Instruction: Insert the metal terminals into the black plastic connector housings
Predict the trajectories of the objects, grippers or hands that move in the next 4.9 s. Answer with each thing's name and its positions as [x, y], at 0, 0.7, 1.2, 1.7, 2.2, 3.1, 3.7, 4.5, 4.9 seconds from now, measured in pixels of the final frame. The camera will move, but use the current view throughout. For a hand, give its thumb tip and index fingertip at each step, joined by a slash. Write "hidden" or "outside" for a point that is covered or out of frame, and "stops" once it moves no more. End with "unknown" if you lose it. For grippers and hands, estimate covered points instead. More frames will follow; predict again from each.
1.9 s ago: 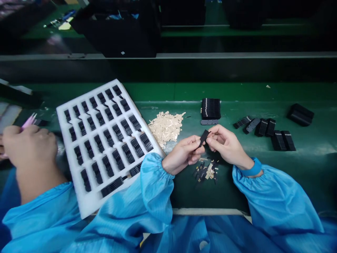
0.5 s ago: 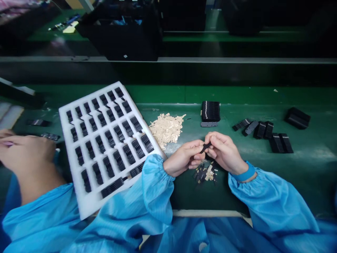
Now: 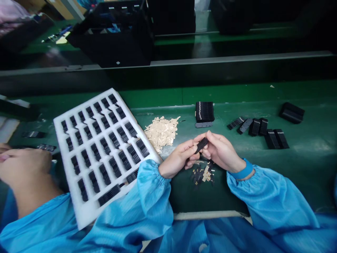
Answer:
black plastic connector housing: [202, 145] [197, 140] [250, 94] stops
black plastic connector housing: [204, 125] [204, 125] [201, 129] [196, 141] [182, 130] [185, 140] [172, 134] [191, 144] [181, 138]
small black and gold terminal strip: hidden hidden hidden hidden [195, 161] [195, 143] [198, 136] [198, 145] [195, 140]
left hand: [201, 146]/[202, 150] [193, 139]/[199, 147] [193, 138]/[200, 146] [196, 143]/[199, 136] [183, 131]/[181, 133] [193, 140]/[191, 141] [180, 134]/[178, 136] [195, 145]/[194, 145] [187, 136]/[186, 137]
right hand: [205, 133]/[196, 140] [208, 129]/[207, 136] [205, 133]/[203, 128] [200, 140]/[198, 139] [196, 162]/[195, 161] [196, 145]/[195, 145] [200, 139]/[200, 140] [200, 142]/[198, 145] [199, 140]/[197, 142]

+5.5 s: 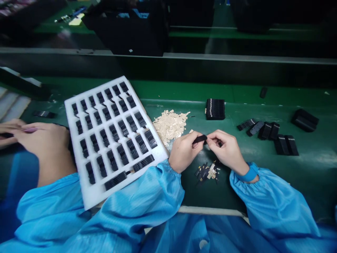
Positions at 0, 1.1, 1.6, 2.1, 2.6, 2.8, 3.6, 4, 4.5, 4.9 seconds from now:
black plastic connector housing: [199, 140] [199, 139] [204, 140] [205, 138] [205, 138] [205, 137] [205, 138] [206, 137] [204, 136] [203, 140]
small black and gold terminal strip: [206, 141] [205, 133] [211, 135] [211, 134] [211, 134] [212, 134] [211, 135] [211, 134] [209, 134] [207, 138]
left hand: [201, 142]/[203, 141] [200, 136]/[201, 137] [207, 144]/[203, 139] [207, 142]/[209, 137] [208, 143]/[210, 137] [207, 143]/[210, 137] [208, 143]/[209, 137] [209, 143]/[210, 137] [209, 141]/[207, 135] [204, 142]/[204, 135]
right hand: [208, 139]/[206, 143] [213, 130]/[215, 141] [211, 137]/[214, 141] [210, 138]/[212, 140] [210, 138]/[212, 140] [210, 138]/[212, 140] [210, 138]/[211, 140] [210, 138]/[212, 141] [215, 137]/[216, 132] [208, 141]/[207, 139]

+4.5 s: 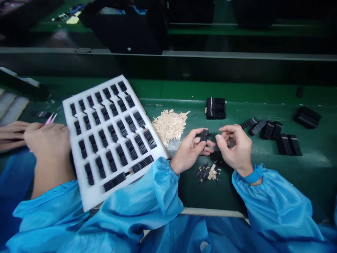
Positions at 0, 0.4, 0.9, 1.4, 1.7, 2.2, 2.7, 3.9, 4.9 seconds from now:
black plastic connector housing: [204, 136] [203, 140] [205, 141] [208, 141] [205, 141] [212, 140] [215, 141] [214, 139] [219, 140]
left hand: [209, 141]/[208, 135] [204, 143]/[204, 135] [205, 145]/[206, 135] [205, 144]/[211, 134] [206, 140]/[209, 130] [207, 141]/[212, 132] [210, 139]/[213, 130] [208, 138]/[207, 141] [209, 139]/[207, 144]
right hand: [216, 137]/[217, 132] [209, 142]/[208, 139] [210, 141]/[211, 143] [210, 140]/[212, 139] [215, 135]/[216, 138] [210, 138]/[214, 139] [209, 143]/[212, 140] [213, 134]/[214, 137] [214, 133]/[209, 134]

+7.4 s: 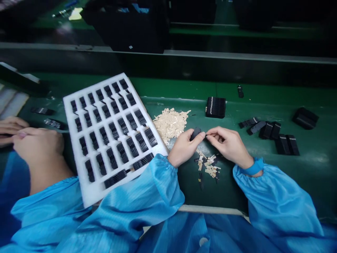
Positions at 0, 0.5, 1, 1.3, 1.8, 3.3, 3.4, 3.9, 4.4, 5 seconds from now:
black plastic connector housing: [195, 134] [195, 135] [195, 135] [195, 135] [199, 138] [195, 135] [197, 136] [178, 127] [186, 127] [203, 138]
small black and gold terminal strip: [206, 135] [204, 137] [203, 136] [203, 137] [204, 140] [204, 135] [204, 135] [188, 122] [196, 124] [208, 133]
left hand: [205, 132]/[198, 141] [201, 134]/[195, 140] [202, 136]/[198, 141] [198, 137]/[195, 143] [197, 138]/[198, 141] [201, 137]/[201, 136] [201, 139]/[202, 137] [187, 122]/[185, 124] [196, 125]/[195, 127] [202, 138]/[204, 136]
right hand: [208, 137]/[206, 137] [208, 135]/[205, 133] [206, 136]/[205, 138] [207, 136]/[205, 139] [205, 137]/[203, 140] [210, 135]/[210, 137] [208, 137]/[208, 140] [208, 133]/[204, 133] [212, 128]/[206, 129] [209, 132]/[211, 142]

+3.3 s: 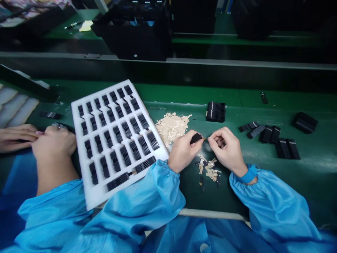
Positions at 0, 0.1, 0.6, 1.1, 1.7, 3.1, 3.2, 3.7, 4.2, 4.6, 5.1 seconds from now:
black plastic connector housing: [196, 138] [198, 140] [179, 131] [187, 131] [204, 141] [205, 140] [205, 139] [205, 139] [206, 139] [202, 137] [202, 141]
small black and gold terminal strip: [204, 138] [204, 139] [189, 126] [197, 128] [209, 137] [211, 138] [211, 138] [210, 138] [210, 138] [207, 135] hidden
left hand: [202, 141]/[202, 140] [202, 142]/[203, 141] [188, 126]/[186, 128] [197, 129]/[196, 131] [202, 142]/[204, 140] [205, 144]/[210, 137] [206, 143]/[210, 137] [207, 143]/[210, 137] [207, 144]/[210, 138] [204, 141]/[203, 138] [207, 144]/[203, 139]
right hand: [210, 139]/[210, 140] [209, 140]/[208, 144] [209, 137]/[205, 136] [213, 132]/[207, 133] [209, 136]/[211, 145] [210, 141]/[211, 142] [210, 141]/[211, 142] [210, 142]/[211, 142] [210, 142]/[213, 144] [212, 140]/[213, 136] [209, 141]/[208, 142]

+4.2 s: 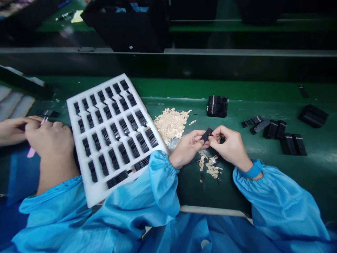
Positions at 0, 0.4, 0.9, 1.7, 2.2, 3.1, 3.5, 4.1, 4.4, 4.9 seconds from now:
left hand: [208, 140]/[211, 134] [205, 138]/[204, 135] [208, 141]/[203, 135] [205, 141]/[208, 135] [208, 138]/[207, 133] [207, 136]/[208, 129] stops
right hand: [211, 139]/[214, 140] [213, 136]/[214, 132] [210, 138]/[209, 138] [211, 137]/[213, 139] [212, 133]/[214, 136] [260, 116]/[247, 128] [209, 136]/[212, 139] [218, 131]/[219, 134] [217, 129]/[218, 133] [215, 127]/[217, 130]

